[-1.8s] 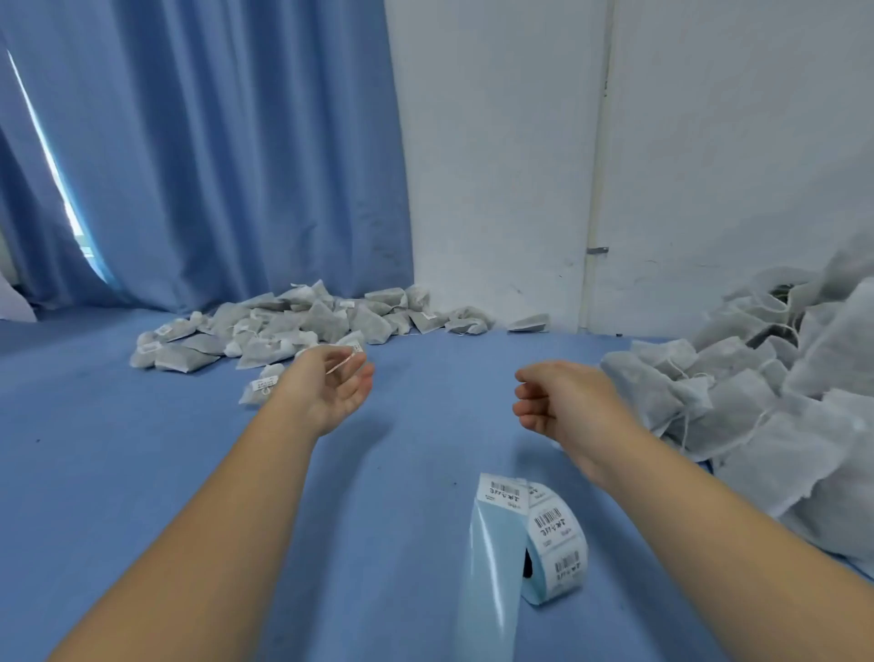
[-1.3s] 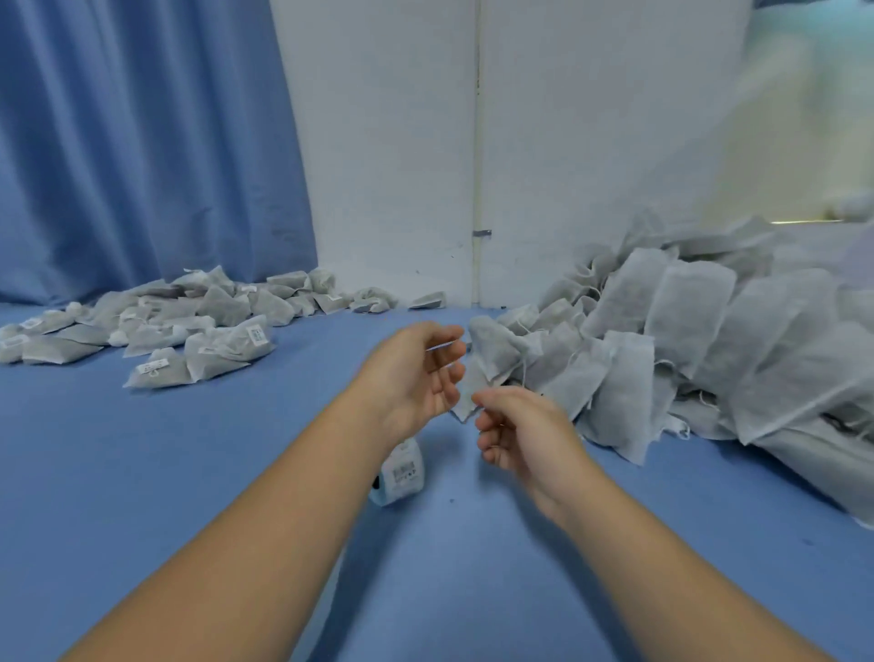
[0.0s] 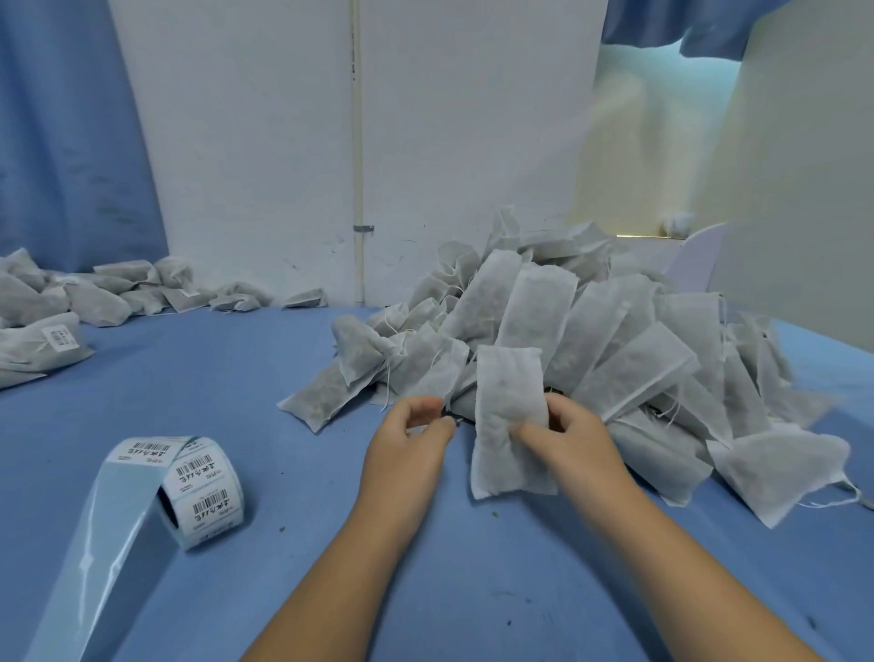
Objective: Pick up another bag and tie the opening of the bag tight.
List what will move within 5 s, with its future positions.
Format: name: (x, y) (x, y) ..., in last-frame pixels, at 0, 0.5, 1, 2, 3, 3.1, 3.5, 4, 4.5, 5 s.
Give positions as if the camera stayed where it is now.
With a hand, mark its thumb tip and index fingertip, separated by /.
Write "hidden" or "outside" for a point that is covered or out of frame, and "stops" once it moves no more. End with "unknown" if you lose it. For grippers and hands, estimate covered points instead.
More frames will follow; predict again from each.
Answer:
white drawstring sachet bag: (511, 420) (529, 436) (465, 465) (452, 503) (421, 569) (411, 578) (411, 621) (456, 551) (442, 571) (472, 596)
left hand: (447, 418)/(447, 400) (465, 399)/(477, 413) (457, 415)/(479, 417) (525, 505)/(499, 477) (475, 460)/(496, 485) (470, 467)/(500, 492) (508, 435)/(513, 477) (461, 380)/(490, 364) (509, 430)/(497, 477) (487, 402)/(499, 444)
right hand: (516, 430)/(510, 425) (532, 443)/(534, 423) (506, 455)/(500, 435) (531, 421)/(589, 442) (551, 336)/(566, 366) (537, 345)/(555, 378) (531, 363)/(529, 389) (491, 396)/(493, 417) (504, 407)/(500, 415) (513, 386)/(519, 367)

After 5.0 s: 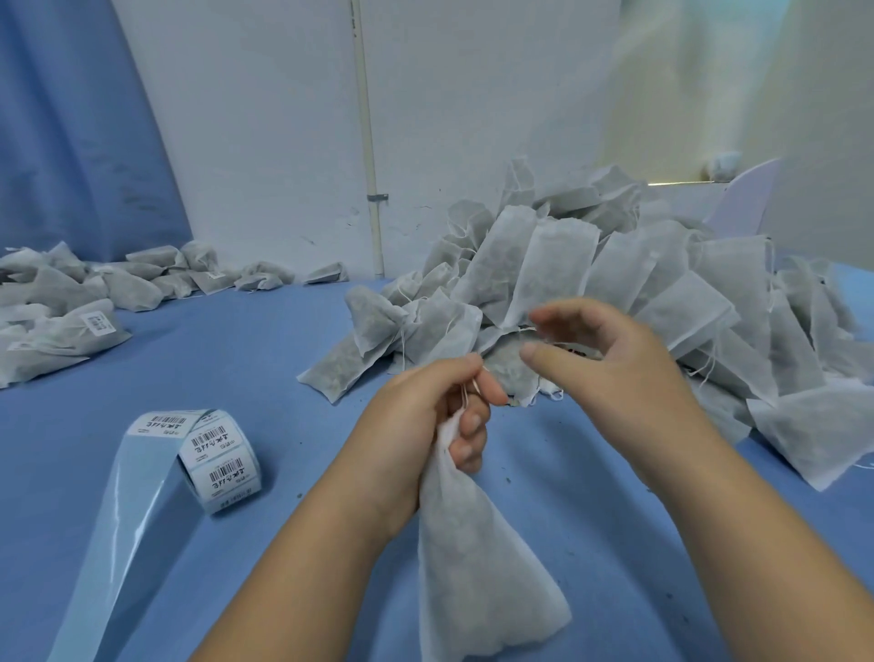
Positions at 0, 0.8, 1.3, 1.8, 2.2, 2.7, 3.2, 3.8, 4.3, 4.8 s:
white drawstring sachet bag: (478, 560) (463, 564) (452, 555) (440, 547) (436, 547) (441, 549) (440, 551) (438, 555) (436, 558) (431, 550)
left hand: (487, 363)/(499, 406) (513, 380)/(492, 429) (505, 384)/(494, 412) (489, 361)/(489, 413) (480, 355)/(489, 408) (485, 355)/(491, 409) (489, 359)/(489, 413) (485, 377)/(489, 423) (491, 367)/(492, 429) (493, 361)/(496, 420)
right hand: (519, 346)/(524, 325) (498, 403)/(485, 410) (515, 408)/(520, 423) (488, 370)/(480, 359) (489, 383)/(481, 373) (490, 391)/(473, 405) (489, 403)/(473, 406) (488, 400)/(472, 411) (487, 405)/(484, 428) (487, 404)/(498, 417)

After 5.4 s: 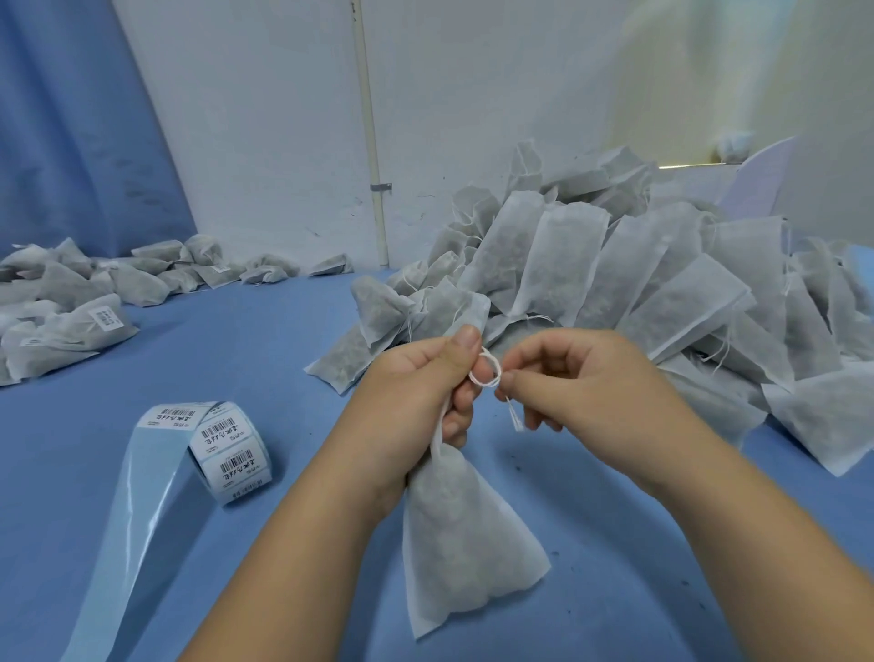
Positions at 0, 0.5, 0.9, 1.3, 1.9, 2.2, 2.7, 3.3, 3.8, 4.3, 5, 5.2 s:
white drawstring sachet bag: (462, 538) (459, 533) (460, 527) (464, 531) (467, 534) (461, 537) (451, 536) (447, 525) (469, 536) (462, 532) (462, 518) (454, 516)
left hand: (482, 327)/(490, 384) (492, 330)/(496, 392) (494, 332)/(500, 396) (500, 337)/(510, 398) (500, 337)/(510, 396) (508, 345)/(508, 408) (524, 353)/(508, 408) (536, 384)/(526, 405) (531, 397)/(521, 414) (513, 392)/(502, 412) (470, 366)/(474, 388) (452, 369)/(451, 383)
right hand: (498, 379)/(496, 384) (524, 340)/(508, 345) (492, 372)/(477, 373) (509, 382)/(488, 380) (498, 374)/(484, 384) (510, 387)/(494, 393) (506, 399)/(516, 407) (518, 379)/(517, 385) (502, 382)/(503, 374) (494, 374)/(505, 382) (537, 371)/(532, 381) (546, 378)/(550, 397)

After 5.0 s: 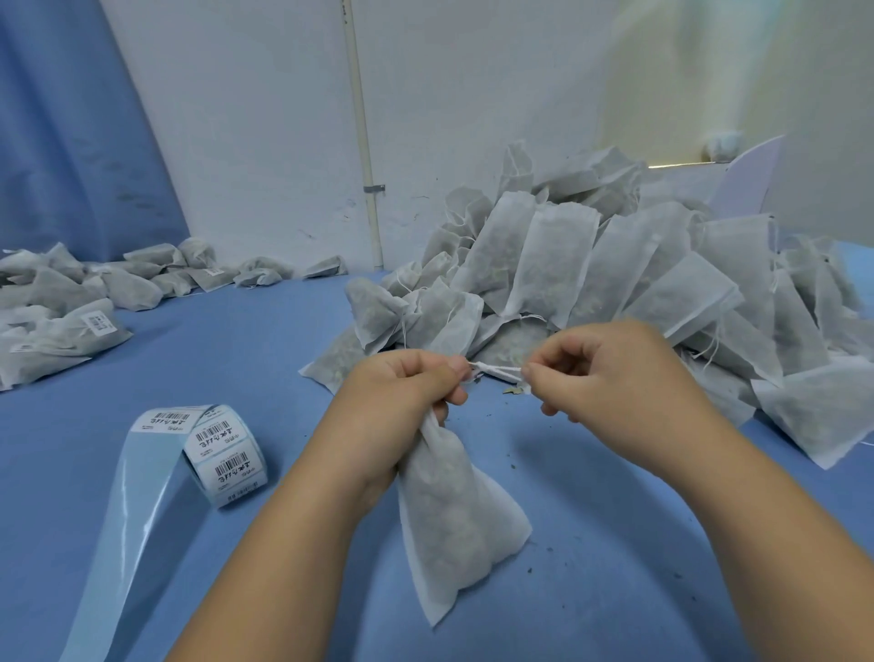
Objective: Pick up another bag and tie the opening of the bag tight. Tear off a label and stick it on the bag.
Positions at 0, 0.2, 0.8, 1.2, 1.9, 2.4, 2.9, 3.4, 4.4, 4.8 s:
white drawstring sachet bag: (456, 516) (448, 514) (448, 509) (449, 468) (442, 407) (463, 394) (467, 393) (396, 422) (97, 506) (123, 543)
left hand: (463, 366)/(467, 387) (445, 369)/(444, 383) (466, 441)/(448, 418) (447, 395)/(449, 415) (447, 376)/(462, 372) (454, 370)/(474, 361) (451, 351)/(477, 363) (405, 407)/(417, 399) (79, 478)/(137, 468) (122, 509)/(157, 505)
right hand: (528, 370)/(524, 380) (538, 376)/(542, 396) (510, 381)/(513, 394) (472, 420)/(475, 429) (463, 414)/(451, 420) (450, 409)/(455, 369) (472, 394)/(465, 366) (396, 431)/(395, 403) (208, 485)/(227, 462) (230, 466)/(220, 463)

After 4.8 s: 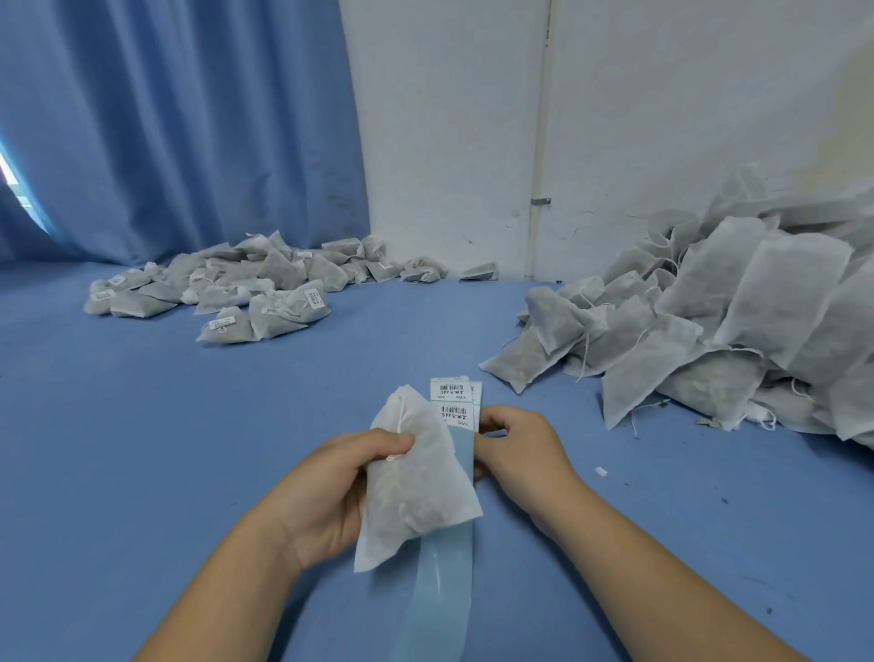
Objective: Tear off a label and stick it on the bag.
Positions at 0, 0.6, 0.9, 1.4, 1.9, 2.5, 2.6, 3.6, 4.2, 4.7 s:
white drawstring sachet bag: (412, 478) (409, 481) (419, 477) (410, 468) (411, 478) (412, 478) (412, 478) (372, 447) (617, 449) (606, 461)
white barcode label: (455, 415) (455, 406) (461, 410) (454, 409) (449, 411) (455, 413) (460, 409) (557, 428) (722, 398) (637, 427)
left hand: (412, 451)/(434, 454) (413, 449)/(433, 449) (418, 451)/(434, 451) (407, 441)/(424, 444) (412, 453)/(431, 456) (414, 455)/(432, 456) (415, 454)/(431, 456) (362, 422)/(392, 407) (603, 425)/(612, 421) (611, 444)/(628, 436)
right hand: (458, 437)/(452, 433) (450, 424)/(440, 401) (450, 425)/(448, 406) (448, 418)/(448, 416) (451, 414)/(473, 434) (465, 409)/(480, 426) (466, 409)/(465, 422) (571, 418)/(558, 442) (739, 393)/(733, 410) (647, 421)/(639, 438)

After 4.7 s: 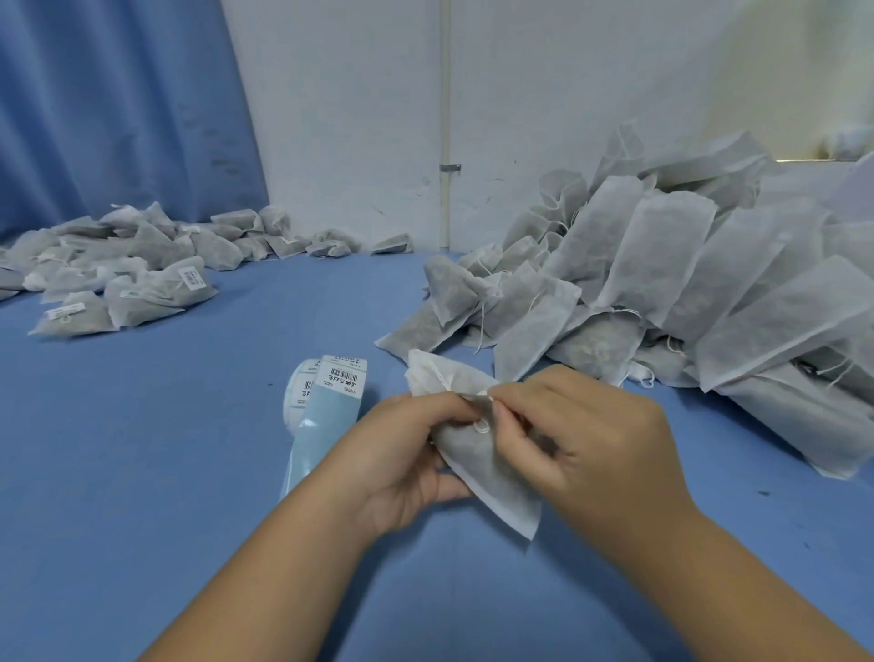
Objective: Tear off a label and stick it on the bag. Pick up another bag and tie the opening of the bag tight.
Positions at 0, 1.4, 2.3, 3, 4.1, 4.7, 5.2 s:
white drawstring sachet bag: (478, 437) (520, 431) (393, 316) (94, 224) (126, 251) stops
white barcode label: (485, 400) (514, 429) (404, 317) hidden hidden hidden hidden
white drawstring sachet bag: (535, 330) (535, 330) (535, 330) (535, 330) (535, 330) (535, 334) (592, 379)
left hand: (481, 419)/(501, 407) (521, 450)/(528, 428) (406, 336)/(431, 354) (131, 245)/(129, 249) (496, 362)/(514, 355) (491, 395)/(512, 378) (482, 367)/(501, 349)
right hand: (505, 392)/(500, 410) (510, 392)/(519, 426) (410, 328)/(387, 353) (268, 296)/(261, 312) (550, 392)/(536, 393) (539, 335)/(551, 340) (613, 366)/(590, 362)

